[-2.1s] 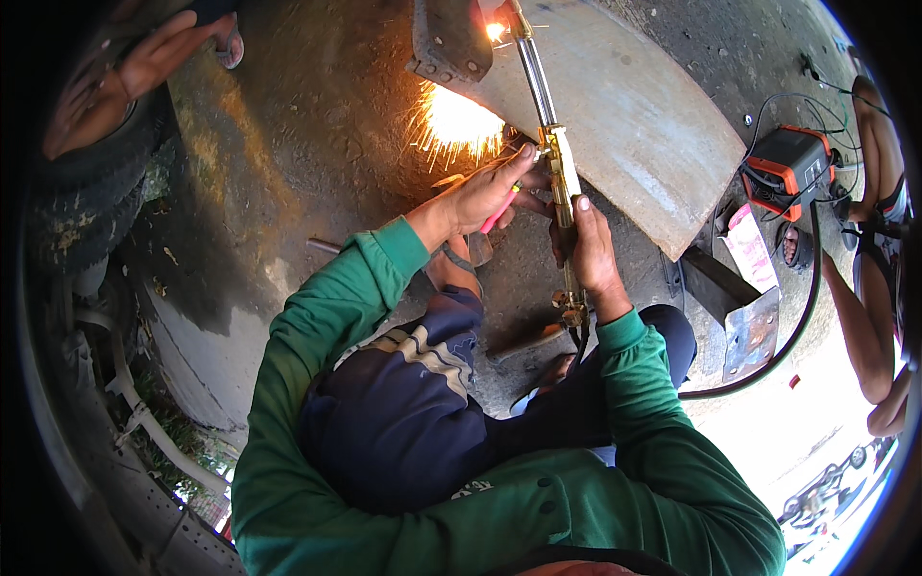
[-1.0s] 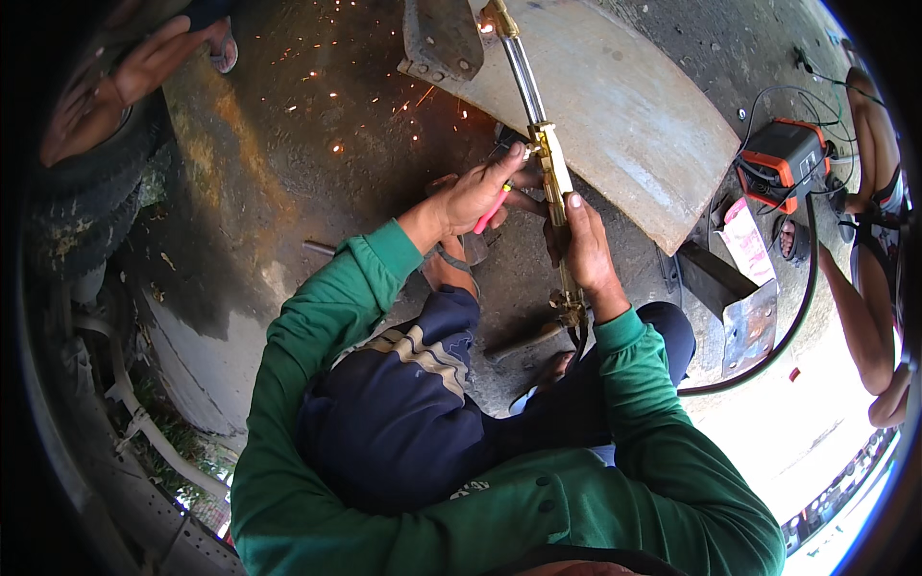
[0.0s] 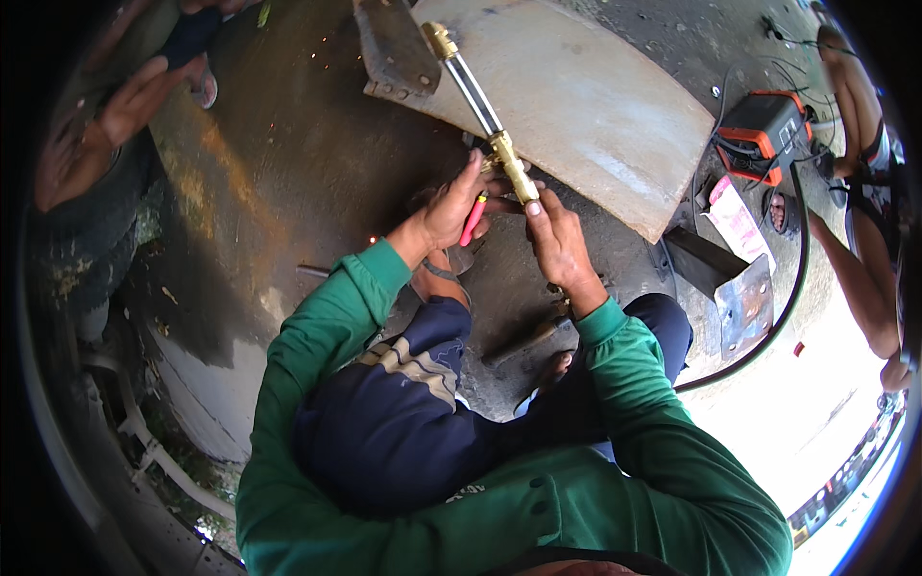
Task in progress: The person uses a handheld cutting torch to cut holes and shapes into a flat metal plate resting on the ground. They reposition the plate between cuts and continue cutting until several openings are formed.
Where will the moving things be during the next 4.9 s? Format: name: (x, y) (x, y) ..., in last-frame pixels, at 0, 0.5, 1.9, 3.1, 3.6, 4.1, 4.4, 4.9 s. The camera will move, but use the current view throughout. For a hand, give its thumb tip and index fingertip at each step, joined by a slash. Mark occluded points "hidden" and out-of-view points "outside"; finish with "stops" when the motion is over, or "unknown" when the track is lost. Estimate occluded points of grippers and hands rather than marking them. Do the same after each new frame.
brass cutting torch: (509, 158) (496, 155) (504, 156) (589, 130) (581, 139) (591, 131) (586, 134) (609, 155)
rusty metal bracket with holes: (396, 50) (396, 50) (396, 50) (286, 143) (250, 256) (252, 228) stops
pink lighter: (473, 219) (470, 217) (475, 217) (226, 154) hidden hidden hidden hidden
left hand: (470, 147)/(520, 168) (465, 146)/(513, 168) (472, 145)/(518, 166) (256, 144)/(251, 142) (233, 269)/(224, 262) (366, 250)/(357, 246) (466, 298)/(461, 287) (497, 235)/(503, 225)
right hand: (527, 201)/(527, 190) (518, 202)/(523, 191) (526, 200)/(530, 185) (613, 191)/(578, 184) (605, 215)/(570, 197) (568, 204)/(579, 193) (560, 206)/(577, 189) (585, 230)/(592, 213)

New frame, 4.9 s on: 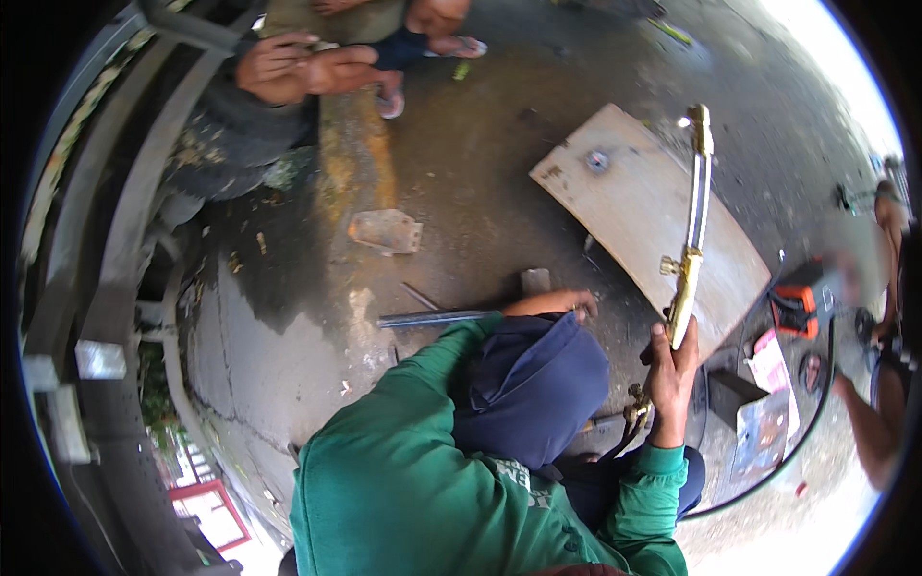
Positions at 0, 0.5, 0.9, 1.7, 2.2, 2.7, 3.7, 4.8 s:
brass cutting torch: (689, 276) (673, 304) (628, 270) (624, 266) (636, 268) (631, 263) (626, 256) (627, 256)
pink lighter: hidden (585, 305) hidden hidden (583, 271) (580, 278) (573, 293) (572, 294)
left hand: (586, 322)/(592, 319) (605, 316)/(601, 314) (596, 291)/(614, 311) (600, 298)/(597, 300) (604, 272)/(617, 267) (599, 257)/(625, 259) (597, 252)/(621, 263) (596, 250)/(621, 265)
right hand: (657, 326)/(665, 317) (663, 352)/(647, 335) (630, 307)/(612, 310) (632, 302)/(607, 311) (645, 305)/(616, 312) (642, 299)/(612, 308) (637, 289)/(611, 307) (638, 286)/(611, 306)

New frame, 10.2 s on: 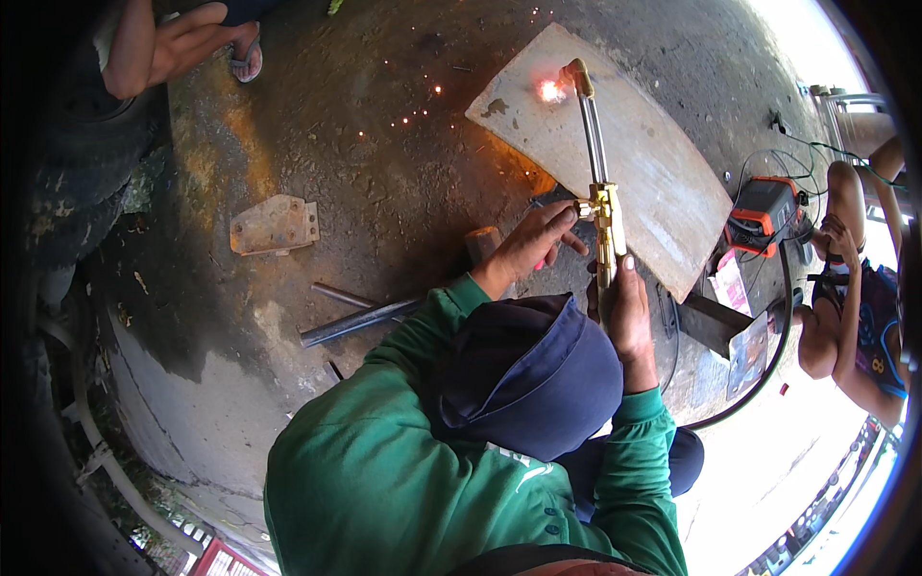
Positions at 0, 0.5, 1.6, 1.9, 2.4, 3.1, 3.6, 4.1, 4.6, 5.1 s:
brass cutting torch: (605, 209) (603, 209) (706, 229) (707, 224) (732, 192) (640, 155) (598, 167) (594, 175) (583, 166) (583, 166)
pink lighter: (540, 264) (541, 263) (520, 271) (522, 278) (527, 252) (534, 206) (530, 217) (525, 227) (521, 237) (521, 238)
left hand: (572, 210)/(589, 211) (569, 205)/(588, 208) (539, 274)/(536, 266) (540, 281)/(539, 262) (539, 288)/(539, 270) (571, 198)/(563, 195) (559, 178)/(564, 190) (555, 178)/(558, 190) (545, 170)/(559, 181) (546, 170)/(559, 181)
right hand: (631, 252)/(594, 269) (626, 252)/(591, 266) (658, 287)/(663, 274) (656, 282)/(666, 271) (735, 270)/(690, 240) (642, 225)/(625, 215) (628, 220)/(587, 229) (628, 217)/(584, 236) (618, 204)/(576, 227) (616, 204)/(575, 227)

